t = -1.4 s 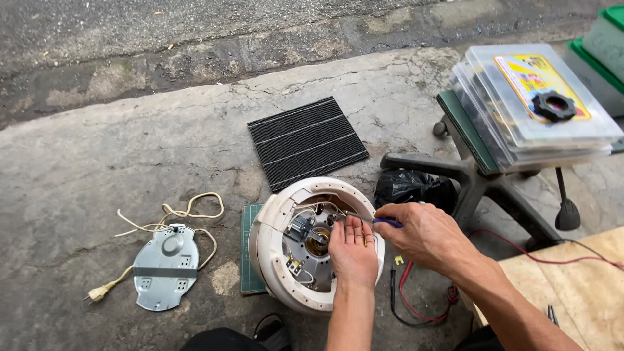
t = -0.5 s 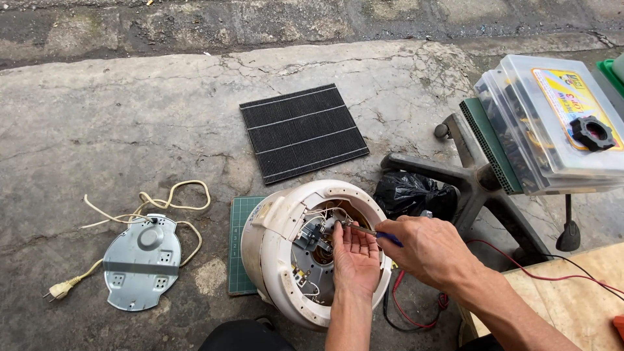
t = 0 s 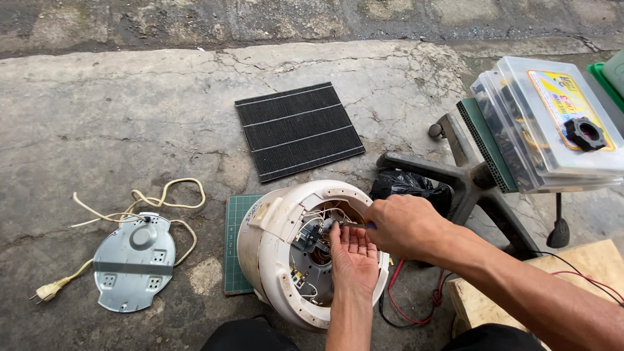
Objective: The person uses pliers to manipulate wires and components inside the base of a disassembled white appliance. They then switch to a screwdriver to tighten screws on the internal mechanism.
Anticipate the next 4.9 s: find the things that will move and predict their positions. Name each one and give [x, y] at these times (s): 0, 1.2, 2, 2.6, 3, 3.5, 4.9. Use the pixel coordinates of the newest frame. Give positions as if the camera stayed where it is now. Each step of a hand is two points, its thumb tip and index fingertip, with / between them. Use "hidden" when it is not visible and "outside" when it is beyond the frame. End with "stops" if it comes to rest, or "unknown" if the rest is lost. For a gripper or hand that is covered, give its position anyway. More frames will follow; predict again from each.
white round rice cooker body: [313, 254] [310, 253] [310, 256] [314, 251] [317, 255] [332, 252] [329, 254]
purple-handled screwdriver: [370, 225] [369, 228] [366, 228] [389, 224] [393, 230] [404, 218] [399, 220]
left hand: [335, 222]/[346, 227] [341, 220]/[350, 230] [339, 222]/[346, 232] [335, 227]/[346, 231] [337, 233]/[345, 232] [350, 241]/[336, 226] [352, 235]/[353, 226]
right hand: [370, 229]/[376, 230] [371, 231]/[385, 245] [392, 226]/[382, 220] [379, 229]/[384, 210] [379, 235]/[381, 223] [395, 225]/[398, 207] [397, 226]/[394, 216]

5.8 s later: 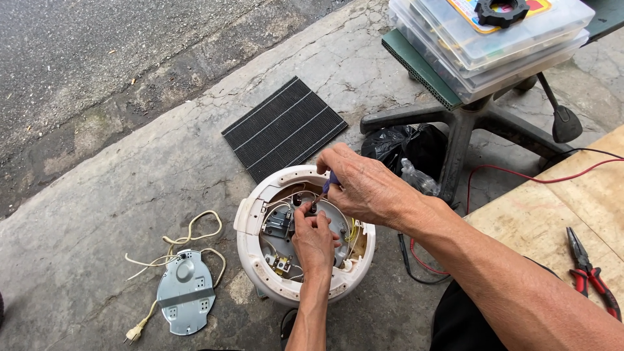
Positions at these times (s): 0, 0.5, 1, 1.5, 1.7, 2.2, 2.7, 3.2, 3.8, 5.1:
left hand: [319, 213]/[313, 206] [317, 212]/[313, 208] [323, 217]/[312, 208] [336, 222]/[310, 207] [343, 225]/[309, 207] [345, 226]/[309, 208] [339, 224]/[310, 207] [329, 219]/[316, 205] [318, 206]/[314, 208] [315, 210]/[313, 208]
right hand: [333, 187]/[323, 176] [318, 186]/[326, 174] [315, 185]/[320, 172] [312, 182]/[325, 173] [315, 186]/[322, 176] [310, 178]/[326, 172] [312, 186]/[325, 176] [321, 188]/[328, 177] [320, 190]/[322, 184] [314, 187]/[336, 184]

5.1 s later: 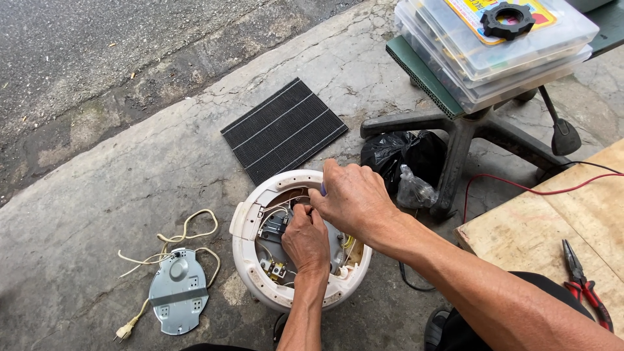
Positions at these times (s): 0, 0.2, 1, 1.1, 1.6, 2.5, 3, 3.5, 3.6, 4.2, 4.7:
purple-handled screwdriver: [323, 191] [321, 195] [320, 180] [318, 183] [319, 179] [330, 190] [305, 196] stops
left hand: [312, 213]/[310, 212] [313, 214]/[310, 211] [286, 197]/[283, 191] [286, 193]/[282, 190] [285, 198]/[289, 197] [301, 210]/[291, 203] stops
right hand: [312, 191]/[335, 189] [310, 194]/[331, 192] [310, 181]/[324, 177] [312, 189]/[321, 181] [311, 188]/[319, 179] [317, 196]/[327, 201] [308, 191]/[321, 197] [307, 196]/[326, 198] [305, 194]/[322, 194] [308, 196]/[320, 194] [322, 193]/[334, 198]

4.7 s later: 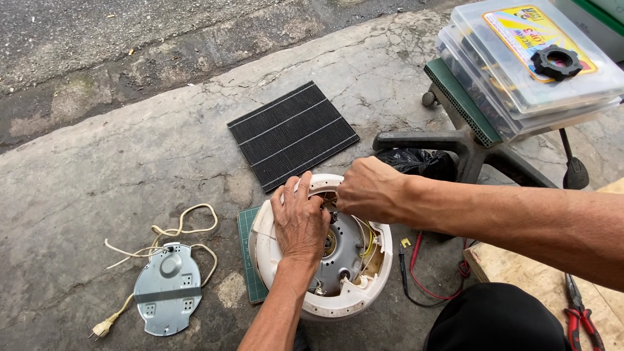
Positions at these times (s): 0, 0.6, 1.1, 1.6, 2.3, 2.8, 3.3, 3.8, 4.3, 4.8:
right hand: [355, 198]/[367, 204] [336, 201]/[358, 197] [350, 206]/[357, 210] [348, 204]/[353, 202] [340, 204]/[359, 210] [335, 205]/[356, 204] [342, 210]/[356, 216] [345, 208]/[364, 215] [342, 205]/[361, 212] [350, 200]/[362, 207]

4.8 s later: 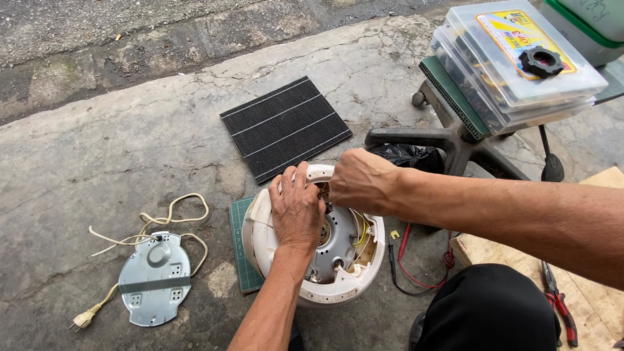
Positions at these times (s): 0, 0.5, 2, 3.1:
purple-handled screwdriver: [330, 192] [327, 192] [332, 187] [345, 183]
right hand: [348, 188]/[360, 195] [346, 197]/[357, 200] [338, 183]/[338, 180] [346, 195]/[345, 177]

